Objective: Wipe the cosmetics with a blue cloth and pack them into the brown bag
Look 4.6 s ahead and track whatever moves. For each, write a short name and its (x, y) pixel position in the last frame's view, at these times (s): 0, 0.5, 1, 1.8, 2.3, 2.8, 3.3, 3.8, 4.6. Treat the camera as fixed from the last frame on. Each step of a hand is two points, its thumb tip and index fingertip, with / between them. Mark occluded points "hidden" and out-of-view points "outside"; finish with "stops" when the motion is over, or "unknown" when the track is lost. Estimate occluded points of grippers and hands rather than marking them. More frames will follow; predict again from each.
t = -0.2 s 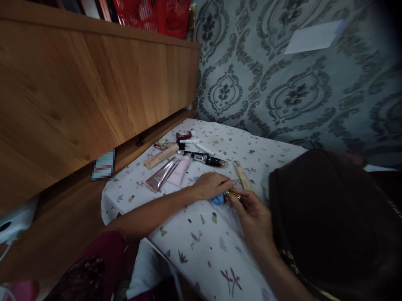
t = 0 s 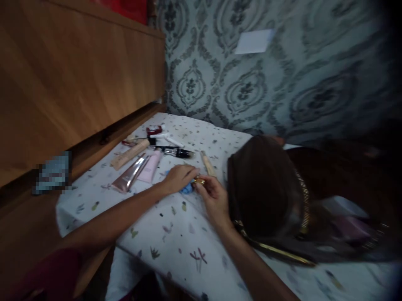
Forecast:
blue cloth: (187, 188) (191, 189) (191, 191) (192, 191) (179, 189) (185, 199) (188, 196) (187, 192) (215, 221)
shiny gold cosmetic tube: (199, 180) (201, 182) (200, 185) (204, 182) (198, 184) (208, 183) (200, 185) (203, 182) (244, 207)
left hand: (200, 170)/(194, 180) (200, 171)/(193, 181) (200, 173)/(194, 183) (203, 174)/(195, 184) (199, 167)/(193, 181) (205, 184)/(200, 189) (199, 176)/(191, 186) (198, 166)/(189, 181) (235, 187)/(221, 187)
right hand: (197, 184)/(200, 179) (202, 184)/(202, 181) (205, 180)/(205, 189) (207, 182)/(207, 185) (207, 181)/(204, 183) (207, 179)/(204, 185) (208, 179)/(204, 186) (208, 181)/(207, 183) (263, 226)/(255, 206)

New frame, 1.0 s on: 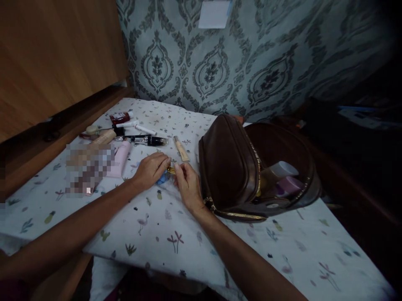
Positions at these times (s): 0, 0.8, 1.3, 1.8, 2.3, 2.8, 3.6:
blue cloth: (162, 178) (163, 178) (148, 178) (156, 187) (160, 184) (158, 180) (180, 204)
shiny gold cosmetic tube: (171, 171) (176, 168) (170, 171) (178, 166) (165, 173) (169, 169) hidden
left hand: (170, 159)/(165, 169) (172, 159)/(165, 170) (166, 152)/(164, 167) (174, 168)/(171, 175) (168, 162)/(162, 173) (166, 152)/(159, 169) (197, 166)/(187, 169)
right hand: (173, 164)/(176, 173) (175, 166)/(177, 169) (174, 165)/(173, 168) (175, 163)/(174, 169) (175, 163)/(174, 171) (176, 165)/(176, 167) (219, 200)/(213, 181)

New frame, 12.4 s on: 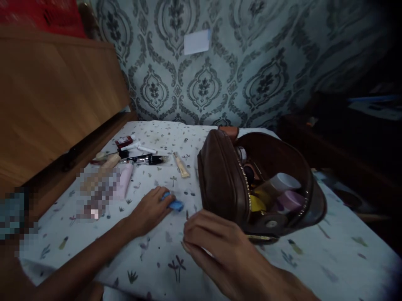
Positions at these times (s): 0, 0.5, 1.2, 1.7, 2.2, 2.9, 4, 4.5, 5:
blue cloth: (173, 203) (153, 176) (131, 146) (120, 146) (109, 145) hidden (163, 189) (157, 187) (159, 188)
small reddish bottle with pale gold cap: (100, 158) (100, 158) (100, 158) (100, 158) hidden hidden (176, 191) (170, 188) (170, 191)
left hand: (170, 207)/(174, 201) (150, 178)/(151, 177) (132, 150)/(132, 146) (136, 148)/(132, 142) (115, 149)/(112, 145) (108, 156)/(104, 153) (168, 189)/(163, 192) (162, 186)/(161, 188) (164, 189)/(166, 188)
right hand: (185, 238)/(185, 252) (164, 195)/(160, 187) (166, 198)/(161, 196) (166, 198)/(161, 198) (166, 199)/(160, 198) (167, 200)/(160, 199) (169, 198)/(169, 194) (167, 197)/(167, 181) (165, 199)/(166, 187)

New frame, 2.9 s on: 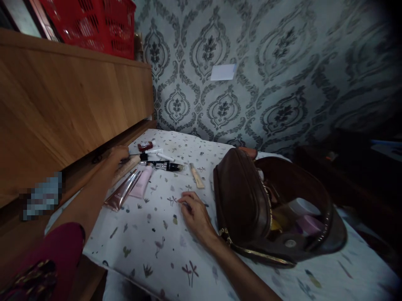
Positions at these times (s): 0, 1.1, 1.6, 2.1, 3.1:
blue cloth: hidden (184, 194) (178, 191) (179, 192) (172, 194)
left hand: (130, 156)/(127, 153) (189, 195)/(182, 197) (183, 191)/(180, 193) (185, 194)/(185, 194) (182, 188)/(181, 191)
right hand: (183, 205)/(177, 204) (186, 204)/(187, 201) (184, 204)/(185, 188) (182, 205)/(184, 193) (180, 204)/(184, 195)

